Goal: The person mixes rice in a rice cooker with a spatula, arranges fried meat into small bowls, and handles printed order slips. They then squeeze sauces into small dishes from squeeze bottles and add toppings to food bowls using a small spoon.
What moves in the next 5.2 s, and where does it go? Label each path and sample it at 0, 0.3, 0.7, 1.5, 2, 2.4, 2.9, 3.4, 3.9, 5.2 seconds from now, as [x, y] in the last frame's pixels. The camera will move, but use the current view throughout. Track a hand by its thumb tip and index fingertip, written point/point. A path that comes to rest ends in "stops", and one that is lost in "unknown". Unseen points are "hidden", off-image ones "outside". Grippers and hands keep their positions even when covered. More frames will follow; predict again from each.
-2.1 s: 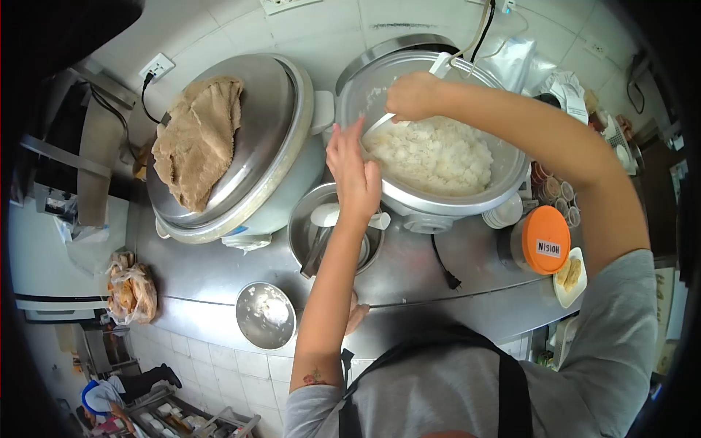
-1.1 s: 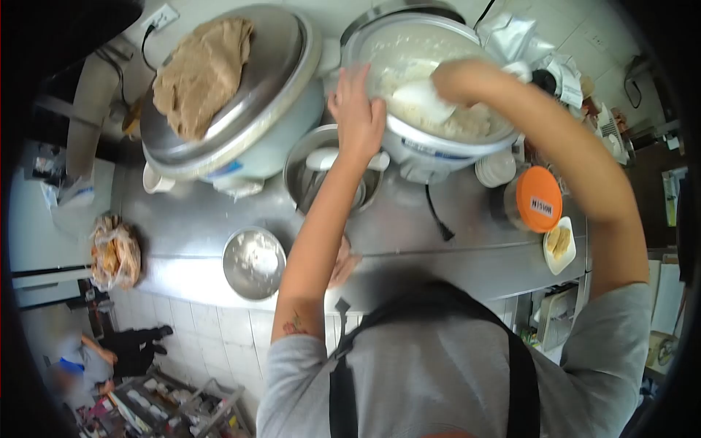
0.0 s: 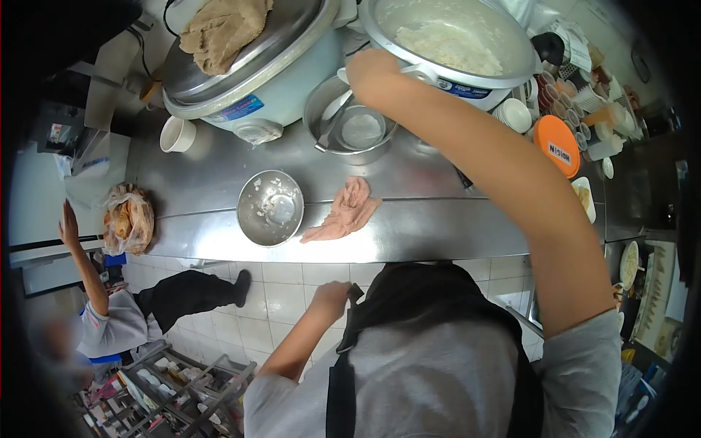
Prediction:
white plastic rice spatula: [383, 74] [362, 104] [366, 126] [366, 126] [366, 126] [366, 126] [366, 126] [366, 126] [366, 126] hidden
pink cleaning cloth: [347, 211] [353, 207] [453, 217] [468, 208] [535, 205] stops
blue cleaning cloth: hidden hidden hidden hidden hidden hidden [646, 288] [618, 299] stops
left hand: [342, 299]/[349, 291] [359, 218]/[352, 200] [467, 242]/[471, 228] [458, 206]/[464, 185] [577, 214]/[578, 201] [576, 211]/[581, 200] [572, 201]/[577, 182] [608, 184]/[610, 174] [621, 227]/[626, 216] [612, 312]/[620, 316]
right hand: [368, 95]/[366, 85] [369, 109]/[368, 100] [486, 220]/[479, 201] [578, 269]/[583, 258] [587, 206]/[595, 205] [596, 212]/[601, 204] [618, 234]/[621, 228] [616, 299]/[616, 303] [631, 303]/[631, 301] [612, 322]/[623, 318]

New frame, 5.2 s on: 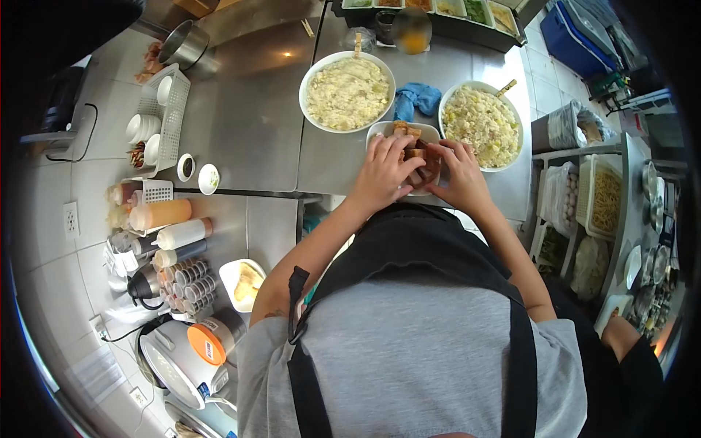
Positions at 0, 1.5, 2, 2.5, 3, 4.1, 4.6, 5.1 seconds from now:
left hand: [411, 185]/[423, 162] [412, 179]/[413, 170] [407, 165]/[413, 150] [412, 174]/[422, 161] [414, 171]/[422, 151] [405, 170]/[420, 133] [407, 172]/[422, 141] [420, 171]/[443, 152]
right hand: [433, 182]/[434, 146] [431, 168]/[427, 149] [423, 183]/[432, 159] [437, 172]/[437, 145] [435, 168]/[430, 134] [428, 169]/[426, 137] [434, 169]/[427, 134] [444, 172]/[447, 157]

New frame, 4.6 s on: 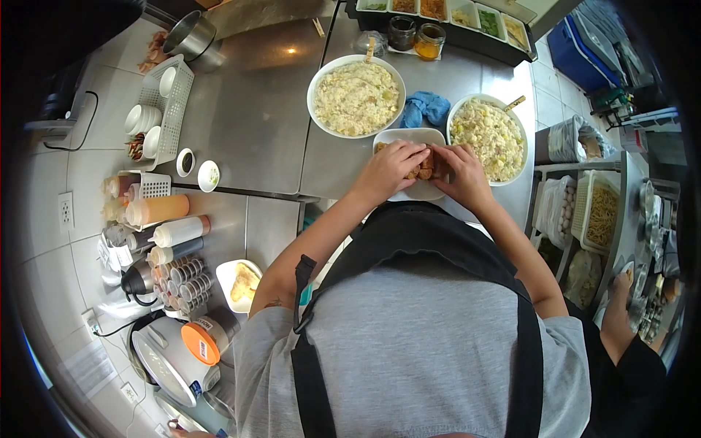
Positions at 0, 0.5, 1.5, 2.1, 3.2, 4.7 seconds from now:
left hand: [413, 182]/[430, 152] [425, 182]/[451, 165] [405, 190]/[411, 140] [416, 191]/[424, 182] [428, 190]/[430, 183] [428, 178]/[430, 154]
right hand: [439, 181]/[436, 145] [450, 184]/[454, 169] [440, 190]/[446, 171] [431, 193]/[438, 180] [442, 185]/[443, 178] [442, 178]/[435, 146]

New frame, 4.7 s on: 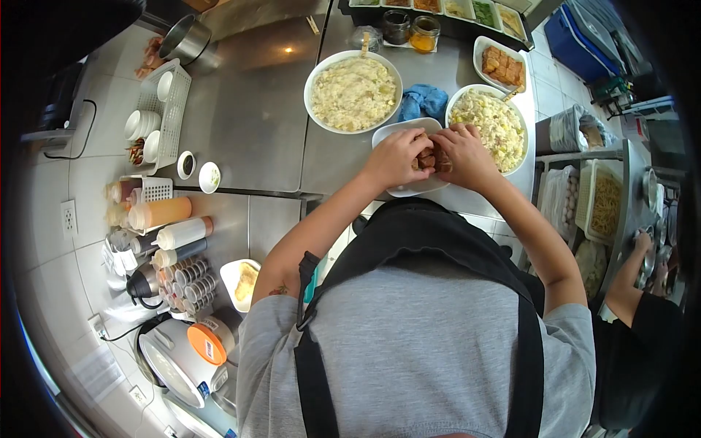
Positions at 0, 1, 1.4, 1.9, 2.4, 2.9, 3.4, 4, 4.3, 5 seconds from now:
bunch of browned fried meat pieces: [423, 157] [427, 154] [427, 155] [423, 154] [402, 160] [401, 163] [407, 161] [408, 159] [417, 157] [420, 158]
left hand: [428, 171]/[429, 146] [429, 175]/[428, 164] [432, 172]/[435, 151] [426, 166]/[425, 125] [326, 221]/[311, 182] [386, 187]/[378, 146] [400, 177]/[397, 144] [407, 176]/[398, 137] [405, 177]/[405, 137] [426, 172]/[422, 139]
right hand: [443, 171]/[434, 138] [446, 175]/[452, 167] [447, 174]/[440, 136] [436, 172]/[433, 123] [417, 184]/[404, 143] [414, 177]/[401, 148] [419, 176]/[405, 144] [411, 184]/[408, 138] [433, 177]/[425, 125] [441, 170]/[432, 138]

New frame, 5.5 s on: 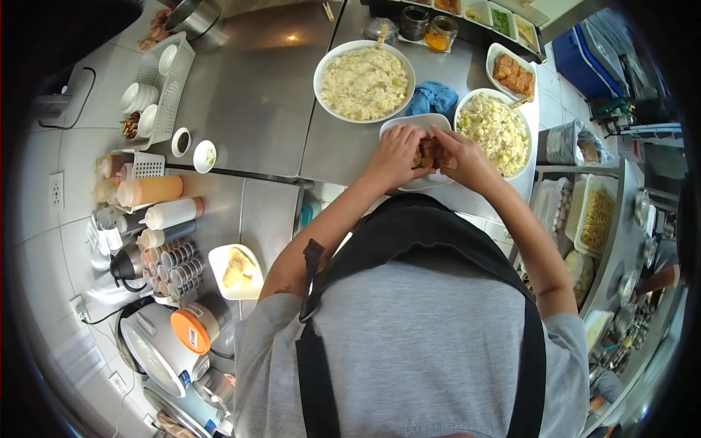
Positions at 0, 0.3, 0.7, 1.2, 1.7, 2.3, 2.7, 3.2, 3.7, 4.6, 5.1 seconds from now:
blue cleaning cloth: [433, 99] [433, 99] [433, 99] [433, 99] [433, 99] [425, 97] [470, 53] [519, 179] [478, 202] [433, 172] [429, 168]
white square dish for fried meat: [417, 151] [417, 151] [417, 151] [417, 151] [411, 149] [413, 150] [413, 150] [413, 150] [412, 151] [349, 171] [326, 171]
bunch of browned fried meat pieces: [428, 152] [430, 151] [430, 153] [431, 154] [422, 153] [412, 151] [412, 151] [412, 151] [410, 152] [351, 172] [326, 172]
left hand: [430, 171]/[425, 134] [433, 172]/[431, 134] [431, 170]/[432, 137] [430, 167]/[430, 137] [420, 165]/[421, 134] [397, 152]/[363, 111] [313, 91]/[310, 75] [506, 238]/[517, 223] [374, 134]/[370, 133] [313, 178]/[315, 166] [279, 165]/[276, 152]
right hand: [445, 168]/[432, 127] [442, 169]/[434, 123] [448, 169]/[435, 129] [448, 163]/[438, 133] [439, 158]/[428, 130] [439, 95]/[422, 83] [473, 56]/[472, 46] [524, 182]/[525, 175] [479, 197]/[483, 194] [431, 148]/[435, 142] [362, 167]/[364, 158]

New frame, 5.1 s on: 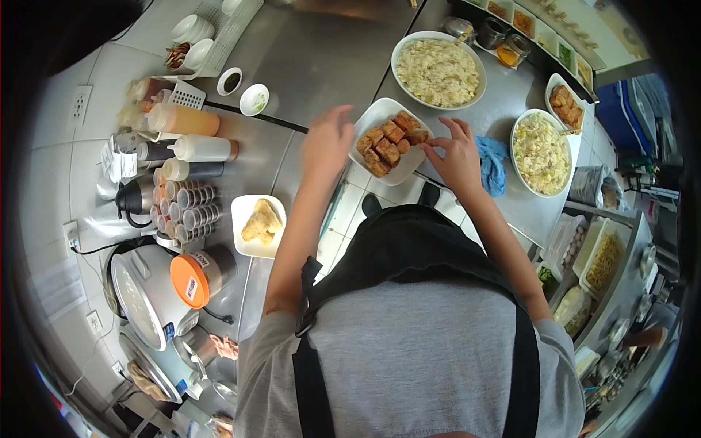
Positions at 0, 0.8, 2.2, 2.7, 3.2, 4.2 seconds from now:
left hand: [348, 122]/[345, 108] [366, 128]/[371, 110] [393, 152]/[383, 120] [371, 164]/[369, 137] [370, 165]/[369, 139] [463, 168]/[474, 173]
right hand: [427, 147]/[430, 139] [427, 144]/[427, 132] [400, 172]/[412, 140] [395, 172]/[410, 155] [395, 171]/[409, 157] [506, 149]/[503, 146]

